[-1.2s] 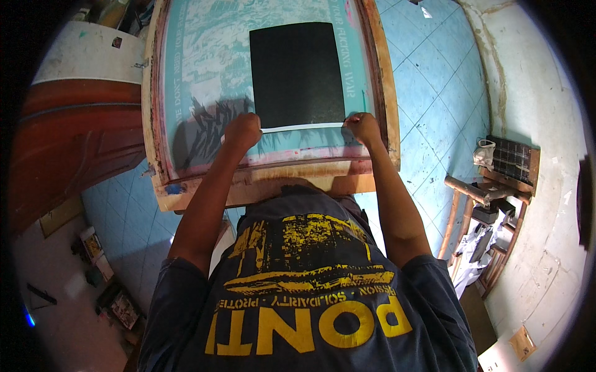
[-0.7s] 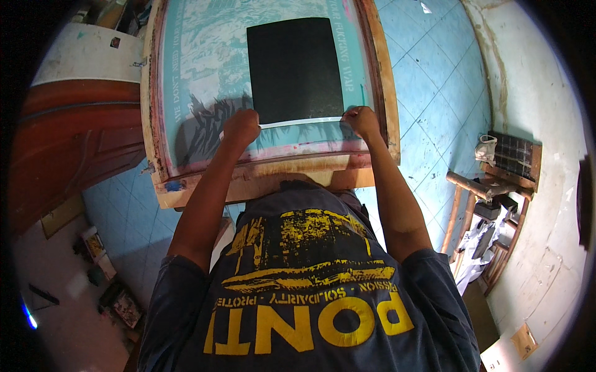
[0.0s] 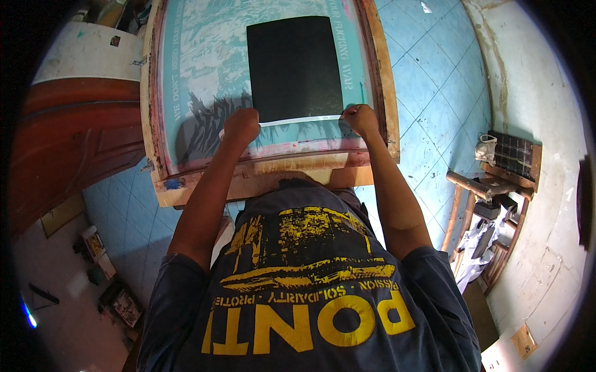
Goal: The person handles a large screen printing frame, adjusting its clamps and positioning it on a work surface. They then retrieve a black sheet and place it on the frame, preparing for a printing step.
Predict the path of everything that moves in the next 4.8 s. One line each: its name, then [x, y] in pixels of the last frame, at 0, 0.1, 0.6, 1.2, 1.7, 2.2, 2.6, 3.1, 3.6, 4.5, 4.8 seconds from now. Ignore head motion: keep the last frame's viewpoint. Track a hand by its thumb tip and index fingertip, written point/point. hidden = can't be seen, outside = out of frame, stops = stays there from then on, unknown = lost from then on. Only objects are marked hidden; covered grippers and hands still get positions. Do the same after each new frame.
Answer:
right hand: [345, 114]/[344, 115] [345, 115]/[344, 115] [343, 117]/[344, 117] [345, 116]/[344, 115] [344, 116]/[344, 115] [344, 116]/[344, 115] [344, 116]/[344, 114] [345, 116]/[345, 113] [353, 115]/[355, 108] [315, 137]/[309, 116] [315, 137]/[309, 116]

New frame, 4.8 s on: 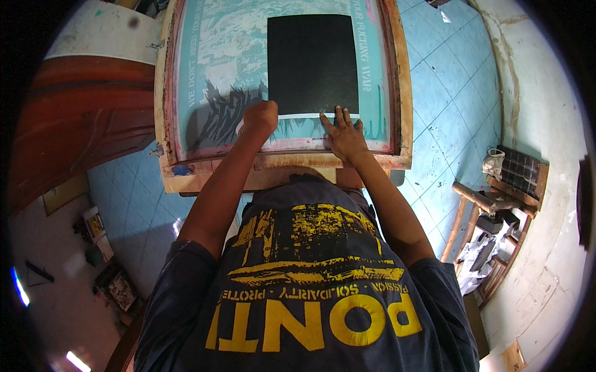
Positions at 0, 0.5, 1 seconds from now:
white tape roll with unrolled strip: [313, 116] [313, 116] [326, 116]
left hand: [269, 114]/[268, 114] [269, 113]/[269, 113] [285, 119]/[280, 116]
right hand: [329, 135]/[324, 114] [329, 136]/[324, 114] [346, 135]/[337, 113]

